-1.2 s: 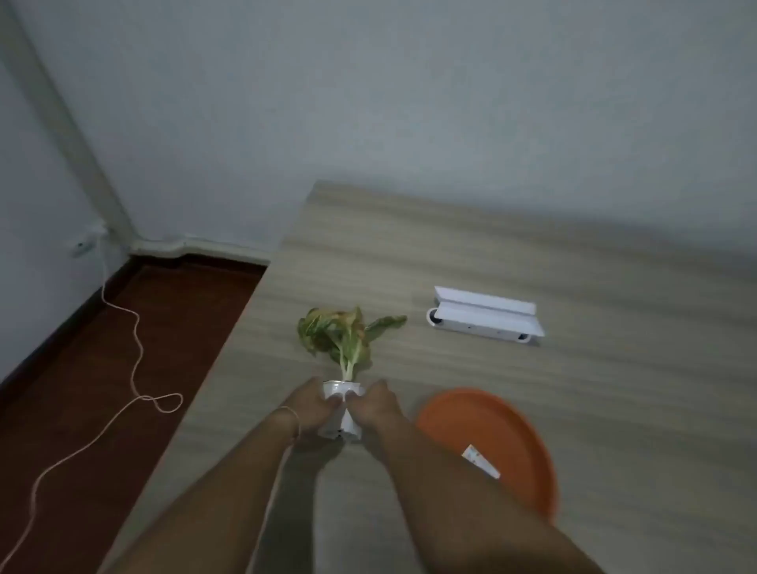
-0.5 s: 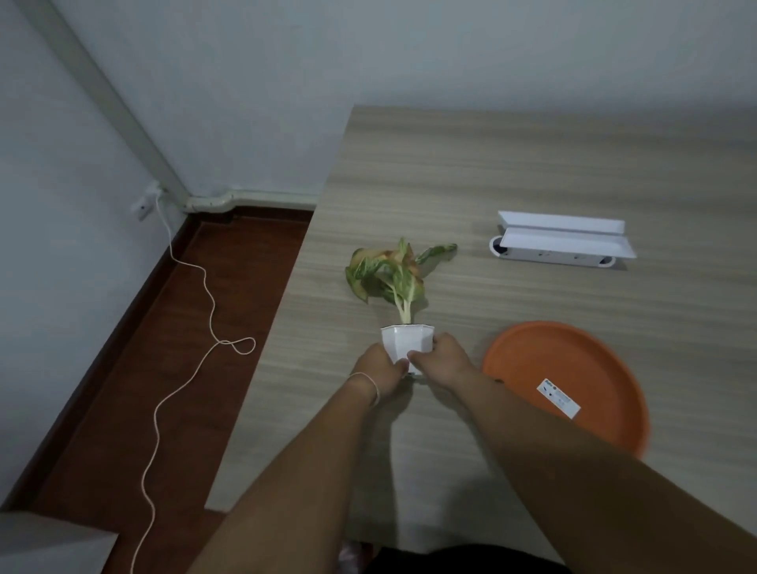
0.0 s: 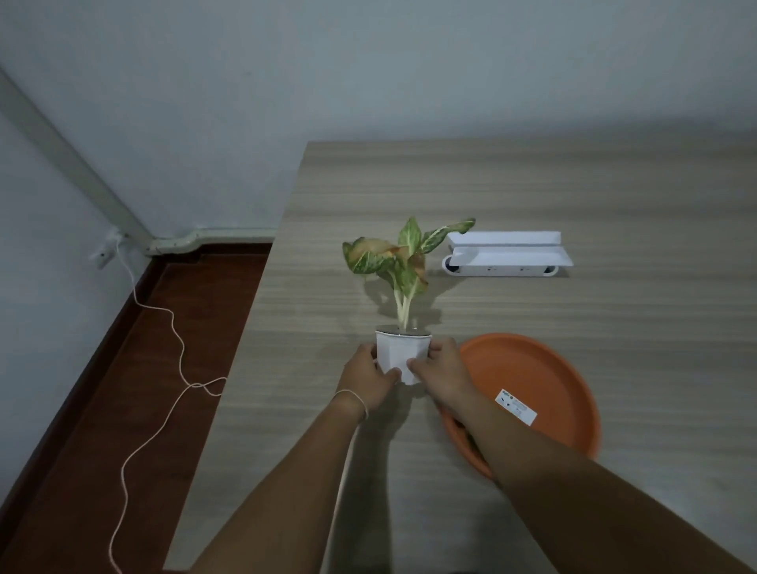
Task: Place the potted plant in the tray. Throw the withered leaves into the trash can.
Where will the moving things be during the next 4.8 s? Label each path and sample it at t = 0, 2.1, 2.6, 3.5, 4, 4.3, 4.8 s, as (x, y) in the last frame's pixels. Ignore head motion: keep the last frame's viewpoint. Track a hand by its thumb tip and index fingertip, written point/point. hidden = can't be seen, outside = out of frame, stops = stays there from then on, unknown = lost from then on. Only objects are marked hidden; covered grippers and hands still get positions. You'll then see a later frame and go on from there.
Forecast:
potted plant in white pot: (405, 308) (515, 333) stops
pinch of withered leaf scraps: hidden hidden (479, 422) (403, 437) outside outside outside
pinch of withered leaf scraps: hidden hidden (492, 429) (443, 432) outside outside outside
right hand: (406, 364)/(416, 352) (475, 438)/(473, 419) (499, 432)/(493, 440) (447, 437)/(446, 443) outside outside outside

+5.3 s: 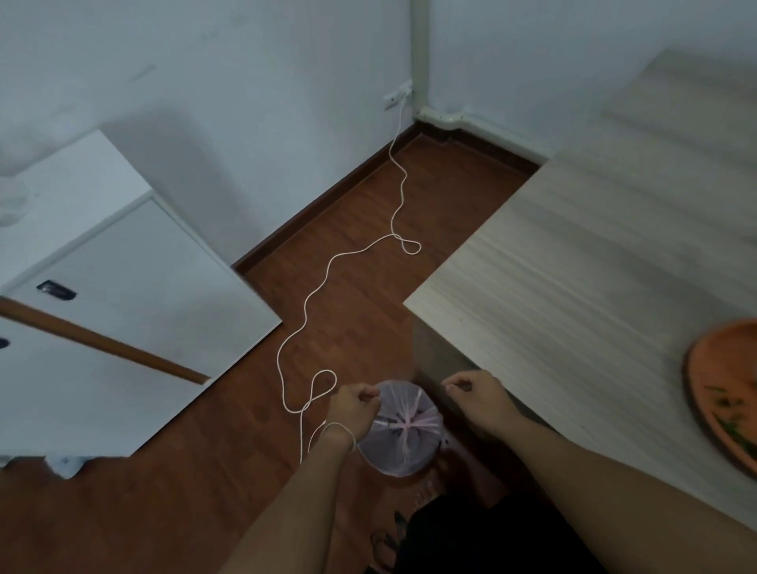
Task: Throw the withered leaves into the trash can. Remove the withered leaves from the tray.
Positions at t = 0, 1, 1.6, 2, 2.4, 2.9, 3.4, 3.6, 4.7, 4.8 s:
pinch of withered leaf scraps: hidden outside (751, 421) outside outside (679, 348) (449, 331) (391, 352) hidden hidden
pinch of withered leaf scraps: hidden (756, 439) outside outside outside (739, 375) (508, 337) (436, 343) hidden hidden
left hand: (379, 404)/(379, 397) outside/(754, 386) (756, 430)/(752, 420) (756, 418)/outside outside (663, 346)/(673, 347) (443, 340)/(446, 333) (387, 361)/(389, 355) (428, 343)/(427, 342) (461, 339)/(463, 336)
right hand: (449, 389)/(443, 389) outside (755, 439)/(747, 437) outside outside (742, 378)/(735, 382) (508, 334)/(504, 333) (438, 340)/(434, 341) (480, 336)/(474, 336) (520, 335)/(513, 335)

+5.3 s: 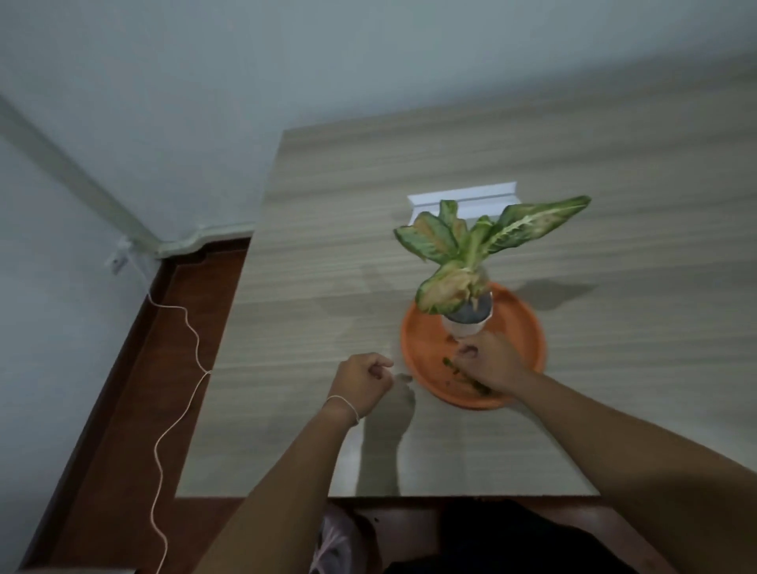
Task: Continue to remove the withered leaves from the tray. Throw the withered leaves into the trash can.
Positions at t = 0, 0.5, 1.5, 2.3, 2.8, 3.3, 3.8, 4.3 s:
pinch of withered leaf scraps: (450, 365) (450, 365) (456, 376) (402, 375) (252, 507) outside hidden hidden
pinch of withered leaf scraps: (479, 387) (479, 387) (480, 364) (447, 360) (295, 448) outside hidden hidden
left hand: (388, 378)/(394, 370) (462, 381)/(459, 366) (458, 380)/(460, 381) (400, 377)/(404, 375) (251, 519)/(247, 517) outside outside outside
right hand: (458, 360)/(465, 370) (496, 385)/(480, 367) (488, 367)/(481, 368) (457, 366)/(450, 365) (306, 448)/(301, 453) outside outside/(212, 573) (214, 559)/(231, 566)

